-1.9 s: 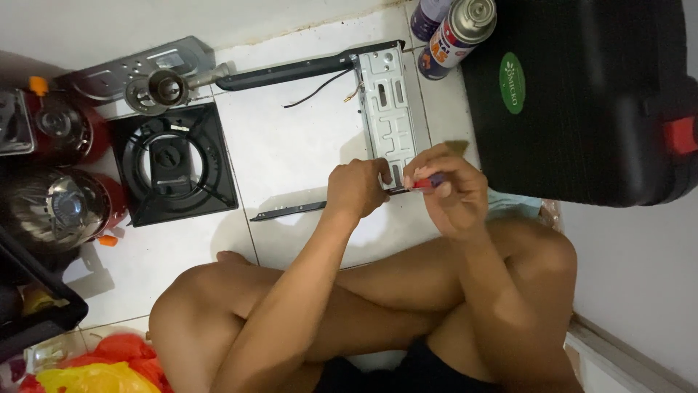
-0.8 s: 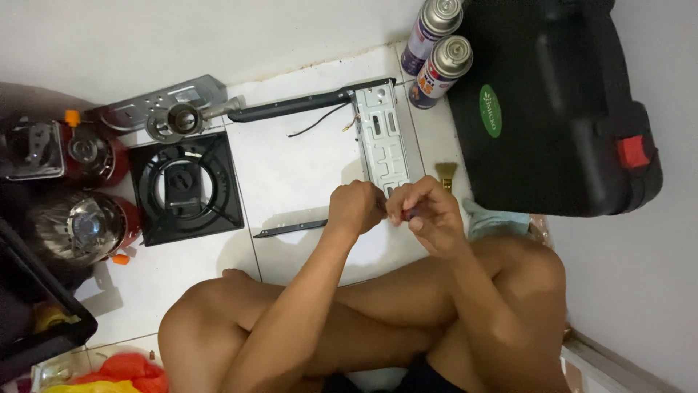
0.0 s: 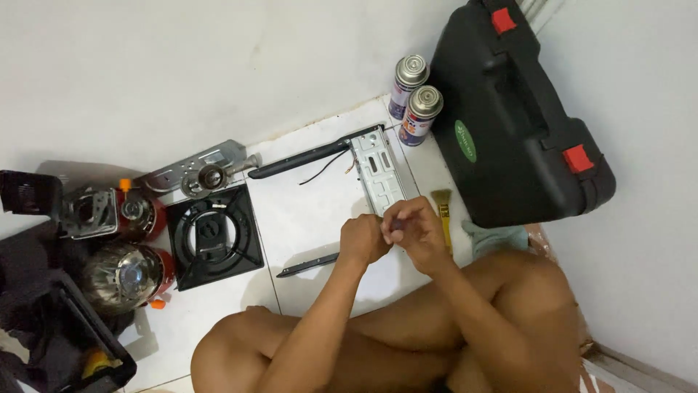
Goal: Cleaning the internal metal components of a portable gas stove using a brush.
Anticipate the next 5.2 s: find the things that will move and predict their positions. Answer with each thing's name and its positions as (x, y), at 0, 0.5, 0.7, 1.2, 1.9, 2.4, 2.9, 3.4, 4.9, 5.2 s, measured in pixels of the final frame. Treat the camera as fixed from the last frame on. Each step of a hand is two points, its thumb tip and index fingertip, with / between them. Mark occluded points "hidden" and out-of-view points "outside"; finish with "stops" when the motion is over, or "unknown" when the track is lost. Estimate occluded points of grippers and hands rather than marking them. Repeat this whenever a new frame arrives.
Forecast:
red and blue screwdriver: (397, 225) (399, 227) (402, 226) (406, 230) (424, 220) (423, 223) (428, 220) (424, 221) stops
left hand: (383, 237)/(378, 238) (383, 244)/(376, 244) (384, 248)/(377, 244) (381, 250)/(381, 244) (383, 247)/(381, 246) (382, 246)/(381, 246) (386, 256)/(392, 196) (382, 248)/(393, 201) (384, 241)/(394, 204) (384, 241)/(394, 204)
right hand: (393, 230)/(403, 217) (407, 220)/(394, 216) (403, 229)/(407, 213) (427, 234)/(409, 213) (426, 224)/(428, 214) (427, 218)/(417, 213) (440, 214)/(425, 208) (434, 218)/(416, 214) (432, 217)/(413, 217) (427, 218)/(410, 218)

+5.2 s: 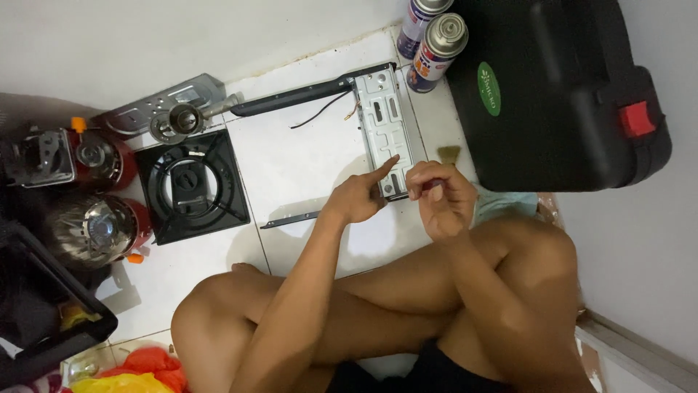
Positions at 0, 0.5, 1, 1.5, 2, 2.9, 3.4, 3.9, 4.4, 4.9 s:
red and blue screwdriver: (428, 187) (412, 202) (403, 204) (412, 196) (408, 203) (424, 197) (420, 192) hidden hidden hidden
right hand: (435, 183)/(414, 182) (414, 208)/(417, 199) (410, 198)/(390, 200) (414, 199)/(406, 195) (409, 206)/(399, 202) (434, 181)/(413, 195) (418, 183)/(422, 175) (426, 200)/(432, 199) (410, 215)/(405, 214) (426, 206)/(413, 195)

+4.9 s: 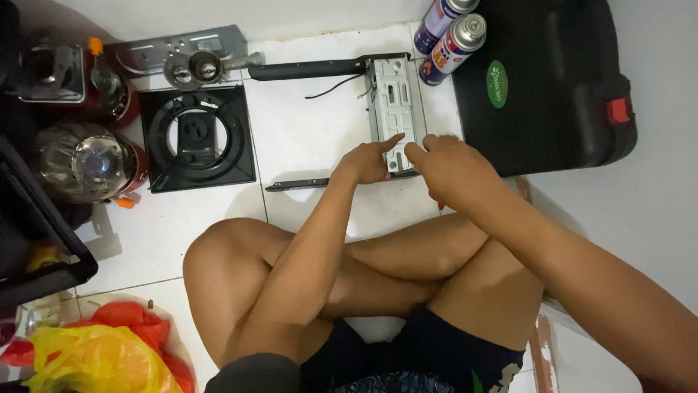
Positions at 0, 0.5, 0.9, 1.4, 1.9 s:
left hand: (387, 175)/(399, 137) (387, 176)/(398, 137) (385, 172)/(397, 142) (385, 175)/(396, 166) (385, 172)/(396, 168)
right hand: (433, 171)/(422, 161) (417, 164)/(424, 143) (430, 158)/(422, 158) (424, 167)/(435, 155) (436, 157)/(430, 155)

